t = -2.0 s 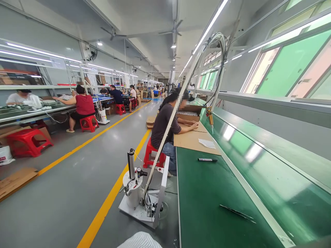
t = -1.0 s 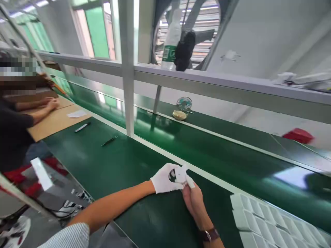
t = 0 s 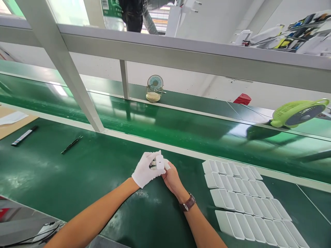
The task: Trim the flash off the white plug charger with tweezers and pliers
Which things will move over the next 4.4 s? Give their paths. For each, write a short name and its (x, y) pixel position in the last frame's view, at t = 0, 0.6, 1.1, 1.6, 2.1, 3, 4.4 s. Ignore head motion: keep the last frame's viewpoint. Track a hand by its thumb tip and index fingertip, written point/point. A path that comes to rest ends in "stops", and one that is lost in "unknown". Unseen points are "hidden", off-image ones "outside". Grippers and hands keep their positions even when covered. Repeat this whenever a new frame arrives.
white plug charger: (160, 162) (157, 159) (158, 161) (158, 161) (159, 157) (128, 155) (129, 159)
black tweezers: (72, 145) (72, 145) (70, 145) (146, 171) (184, 159) (144, 161) (142, 166)
left hand: (162, 170)/(159, 152) (145, 160)/(150, 148) (65, 147)/(64, 145) (144, 163)/(143, 164) (164, 153)/(159, 149) (126, 142)/(130, 146) (131, 151)/(128, 156)
right hand: (162, 157)/(156, 160) (159, 163)/(162, 156) (150, 178)/(146, 171) (148, 177)/(144, 172) (189, 159)/(185, 155) (138, 162)/(133, 158) (134, 164)/(129, 163)

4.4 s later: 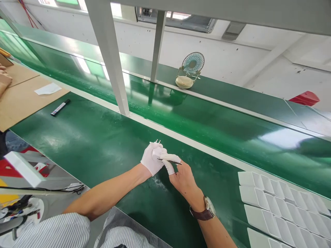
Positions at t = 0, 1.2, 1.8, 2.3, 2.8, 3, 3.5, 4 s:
white plug charger: (158, 152) (155, 147) (155, 149) (157, 152) (156, 149) (156, 148) (156, 146) (155, 145)
black tweezers: (170, 161) (170, 159) (169, 160) (168, 159) (184, 164) (206, 170) (210, 174) (199, 168)
left hand: (160, 143)/(156, 148) (154, 136)/(159, 140) (156, 139)/(159, 143) (156, 143)/(157, 145) (156, 138)/(160, 142) (154, 135)/(163, 140) (152, 134)/(162, 139) (150, 133)/(161, 138)
right hand: (165, 159)/(159, 156) (165, 158)/(159, 152) (165, 158)/(159, 154) (163, 158)/(160, 156) (178, 161)/(173, 154) (199, 167)/(195, 156) (192, 177)/(197, 162) (179, 167)/(177, 153)

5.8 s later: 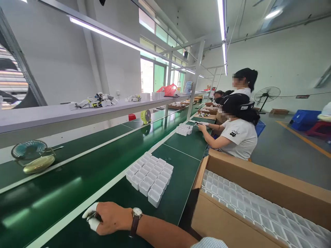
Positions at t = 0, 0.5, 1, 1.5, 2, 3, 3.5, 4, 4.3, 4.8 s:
black tweezers: (93, 216) (84, 217) (86, 214) outside outside (69, 247) outside outside outside outside
right hand: (91, 229)/(89, 223) (76, 224)/(78, 220) (79, 217)/(82, 213) outside outside outside outside outside outside outside

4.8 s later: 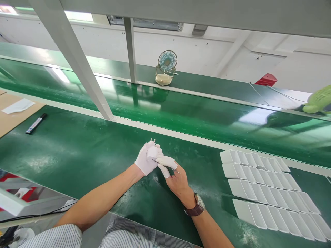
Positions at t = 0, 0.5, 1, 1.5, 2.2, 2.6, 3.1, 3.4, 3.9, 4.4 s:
white plug charger: (153, 152) (152, 153) (154, 152) (150, 151) (155, 153) (161, 154) (161, 155) (168, 153) (167, 156) (166, 156)
black tweezers: (167, 167) (167, 166) (166, 163) (187, 161) (191, 161) stops
left hand: (154, 140)/(157, 145) (154, 142)/(156, 146) (155, 146)/(155, 146) (149, 139)/(157, 143) (156, 142)/(162, 142) (164, 155)/(165, 143) (163, 159)/(166, 144) (164, 160)/(164, 140) (171, 166)/(167, 145) (168, 165)/(165, 146)
right hand: (160, 164)/(156, 159) (160, 163)/(156, 159) (158, 163)/(154, 160) (182, 160)/(179, 152) (177, 162)/(177, 150) (166, 159)/(163, 153) (166, 160)/(162, 152) (168, 156)/(167, 150) (173, 151)/(164, 156) (171, 152)/(163, 157)

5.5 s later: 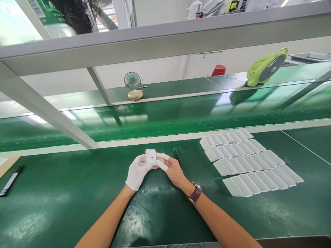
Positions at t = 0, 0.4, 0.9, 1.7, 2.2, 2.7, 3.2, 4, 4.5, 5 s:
white plug charger: (151, 156) (152, 157) (154, 155) (141, 158) (145, 162) (143, 161) (138, 161) (139, 165) stops
black tweezers: hidden hidden hidden (179, 163) (153, 171) (156, 164) (159, 164) (153, 170) (153, 171) (154, 173)
left hand: (153, 161)/(148, 154) (153, 161)/(149, 155) (149, 159)/(146, 153) (137, 154)/(141, 147) (138, 156)/(144, 148) (141, 161)/(147, 151) (130, 151)/(141, 154) (137, 153)/(143, 156) stops
right hand: (156, 162)/(153, 153) (156, 161)/(154, 154) (157, 161)/(156, 150) (185, 163)/(174, 162) (153, 171)/(154, 172) (155, 165)/(154, 163) (156, 165)/(157, 161) (150, 170)/(146, 168) stops

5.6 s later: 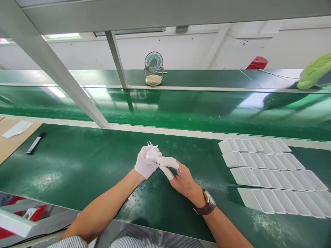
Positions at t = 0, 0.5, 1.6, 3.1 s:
white plug charger: (152, 156) (151, 155) (146, 150) (153, 150)
black tweezers: (168, 167) (166, 166) (176, 156) (170, 159)
left hand: (152, 144)/(157, 147) (152, 148)/(153, 149) (137, 135)/(150, 141) (144, 138)/(159, 142)
right hand: (163, 166)/(157, 162) (162, 165)/(156, 163) (170, 155)/(167, 154) (172, 159)/(164, 145)

